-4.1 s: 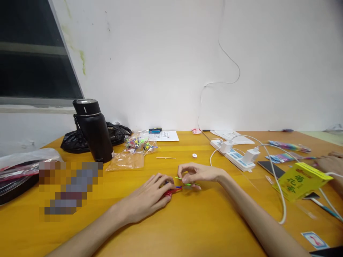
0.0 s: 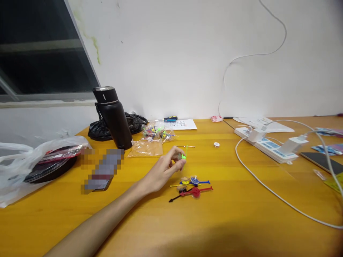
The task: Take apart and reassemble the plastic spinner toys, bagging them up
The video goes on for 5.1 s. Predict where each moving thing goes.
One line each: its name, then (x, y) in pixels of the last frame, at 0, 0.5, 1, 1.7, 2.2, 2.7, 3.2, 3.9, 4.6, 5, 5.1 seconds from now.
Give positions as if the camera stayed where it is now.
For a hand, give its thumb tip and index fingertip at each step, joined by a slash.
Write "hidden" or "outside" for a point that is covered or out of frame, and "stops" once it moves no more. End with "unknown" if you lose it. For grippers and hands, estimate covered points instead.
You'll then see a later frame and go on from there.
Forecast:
green spinner arrow: (184, 155) (184, 155) (182, 152) (178, 153) (179, 153) (181, 152) (182, 151) (185, 148) (182, 146) (186, 147) (186, 147)
green spinner base: (184, 158) (183, 157) (180, 154) (178, 155) (178, 157) (180, 158) (181, 159) (179, 159) (184, 161) (179, 153) (177, 151)
left hand: (185, 159)/(183, 159) (185, 160)/(183, 160) (181, 155)/(182, 158) (180, 153)/(179, 161) (179, 152)/(179, 157) (182, 154)/(180, 161) (182, 156)/(180, 163) (181, 157)/(180, 163) (186, 164)/(182, 167) (179, 152)/(178, 155) (176, 149)/(178, 155)

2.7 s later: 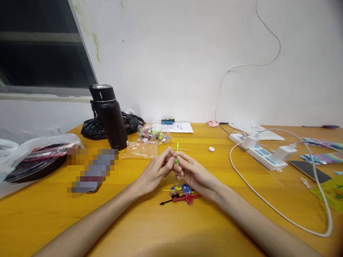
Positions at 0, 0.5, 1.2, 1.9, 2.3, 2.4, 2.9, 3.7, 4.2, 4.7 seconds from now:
green spinner arrow: (177, 156) (178, 155) (181, 153) (178, 150) (182, 151) stops
green spinner base: (176, 162) (176, 164) (175, 164) (179, 166) (175, 157) (173, 155) (187, 147) (204, 150) hidden hidden
left hand: (177, 158)/(176, 165) (178, 161)/(175, 168) (176, 161)/(175, 167) (181, 169)/(177, 171) (175, 156)/(174, 159) (172, 153)/(173, 159) (171, 155)/(177, 159) (180, 170)/(181, 171) (189, 193)/(193, 188) (189, 179)/(189, 182)
right hand: (178, 158)/(172, 157) (179, 159)/(174, 162) (182, 157)/(179, 160) (180, 152)/(178, 151) (182, 152)/(176, 149) (180, 157)/(173, 149) (187, 152)/(185, 147) (204, 151)/(202, 148) (194, 154)/(190, 154) (192, 155)/(191, 162)

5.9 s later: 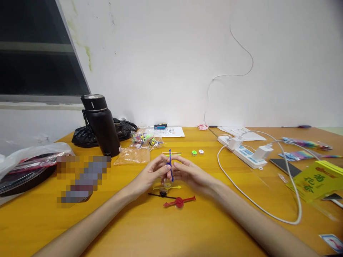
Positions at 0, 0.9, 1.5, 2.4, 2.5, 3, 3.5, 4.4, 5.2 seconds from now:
blue spinner arrow: (171, 165) (169, 172) (169, 160) (176, 148) (173, 152) (170, 156) stops
blue spinner base: (169, 165) (167, 171) (157, 168) (160, 168) (160, 168) (162, 168) (165, 163) (199, 138) (206, 149)
yellow spinner arrow: (167, 188) (167, 188) (167, 188) (167, 188) (167, 188) (167, 188) (167, 188) (169, 187) (169, 179)
yellow spinner base: (167, 185) (167, 185) (167, 185) (167, 185) (167, 185) (167, 185) (167, 185) (168, 184) (162, 176)
left hand: (170, 166)/(171, 167) (168, 172)/(171, 177) (164, 160)/(161, 164) (162, 158)/(164, 161) (162, 159)/(164, 162) (166, 168)/(170, 164) (165, 164)/(168, 154) (170, 190)/(173, 183) (169, 176)/(170, 175)
right hand: (173, 164)/(167, 163) (174, 169)/(171, 173) (173, 161)/(172, 162) (179, 154)/(175, 154) (179, 155)/(175, 155) (176, 156)/(174, 156) (169, 168)/(162, 159) (198, 141)/(197, 137) (208, 150)/(207, 148)

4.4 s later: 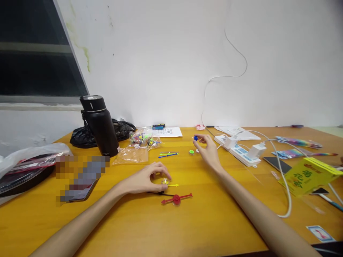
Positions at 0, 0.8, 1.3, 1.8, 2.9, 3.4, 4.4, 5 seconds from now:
blue spinner base: (196, 138) (204, 148) stops
yellow spinner arrow: (167, 184) (167, 177) (164, 158) (166, 166) (169, 159) (167, 157) hidden hidden
yellow spinner base: (165, 181) (160, 174) (163, 157) (164, 166) hidden hidden (156, 165) (169, 154)
left hand: (168, 188)/(171, 181) (167, 174)/(168, 173) (162, 160)/(162, 156) (166, 166)/(164, 166) (161, 156)/(157, 162) (160, 155)/(158, 164) (157, 155)/(164, 155) (161, 158)/(165, 158)
right hand: (195, 141)/(194, 137) (205, 149)/(204, 147) (170, 161)/(165, 154) (167, 163)/(163, 165) (169, 161)/(167, 159) (174, 158)/(172, 158) (168, 165)/(162, 158) (172, 159)/(168, 152)

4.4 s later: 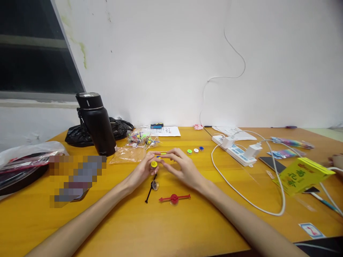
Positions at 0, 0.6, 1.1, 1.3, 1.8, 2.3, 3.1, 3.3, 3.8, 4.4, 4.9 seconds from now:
yellow spinner base: (154, 164) (168, 153) (184, 143) (186, 145) (193, 150) (200, 156) stops
black spinner arrow: (151, 188) (151, 188) (151, 188) (149, 186) (148, 185) (157, 172) (166, 164) (166, 164) (165, 168) (167, 170) (168, 172)
black spinner base: (155, 186) (155, 186) (151, 183) (150, 182) (148, 183) (156, 168) (164, 163) (164, 165) (161, 169) (163, 173) (163, 175)
left hand: (156, 154)/(163, 155) (160, 158)/(163, 157) (161, 183)/(166, 175) (156, 187)/(166, 179) (150, 190)/(159, 181) (161, 168)/(161, 166) (165, 164)/(166, 162) (165, 163)/(164, 163) (164, 167)/(164, 172) (165, 173)/(163, 176) (164, 174)/(163, 176)
right hand: (166, 164)/(161, 158) (170, 158)/(166, 151) (186, 146)/(181, 141) (197, 143)/(194, 138) (199, 157)/(197, 155) (172, 164)/(171, 164) (167, 168)/(161, 159) (169, 164)/(162, 160) (168, 164)/(163, 167) (166, 173)/(165, 173) (166, 175)/(165, 174)

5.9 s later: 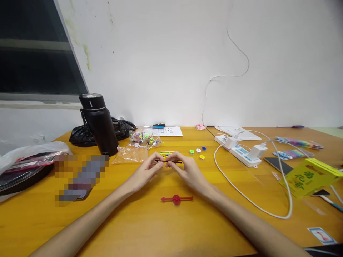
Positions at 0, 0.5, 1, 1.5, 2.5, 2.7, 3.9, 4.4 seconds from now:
black spinner base: hidden hidden hidden (155, 171) (192, 152) (194, 155) (196, 158) (196, 158)
red arrow spinner: (176, 200) (176, 200) (176, 200) (176, 200) (176, 200) (176, 200) (172, 175) (166, 164)
left hand: (165, 162)/(163, 164) (160, 155)/(158, 161) (156, 162)/(156, 161) (157, 169)/(159, 157) (162, 174)/(168, 170) (163, 175)/(171, 168) (174, 181)/(174, 179) (169, 166)/(168, 165)
right hand: (169, 163)/(166, 162) (174, 158)/(172, 157) (177, 158)/(177, 159) (169, 164)/(166, 156) (193, 154)/(193, 152) (194, 157)/(194, 157) (173, 160)/(168, 162) (169, 164)/(163, 156)

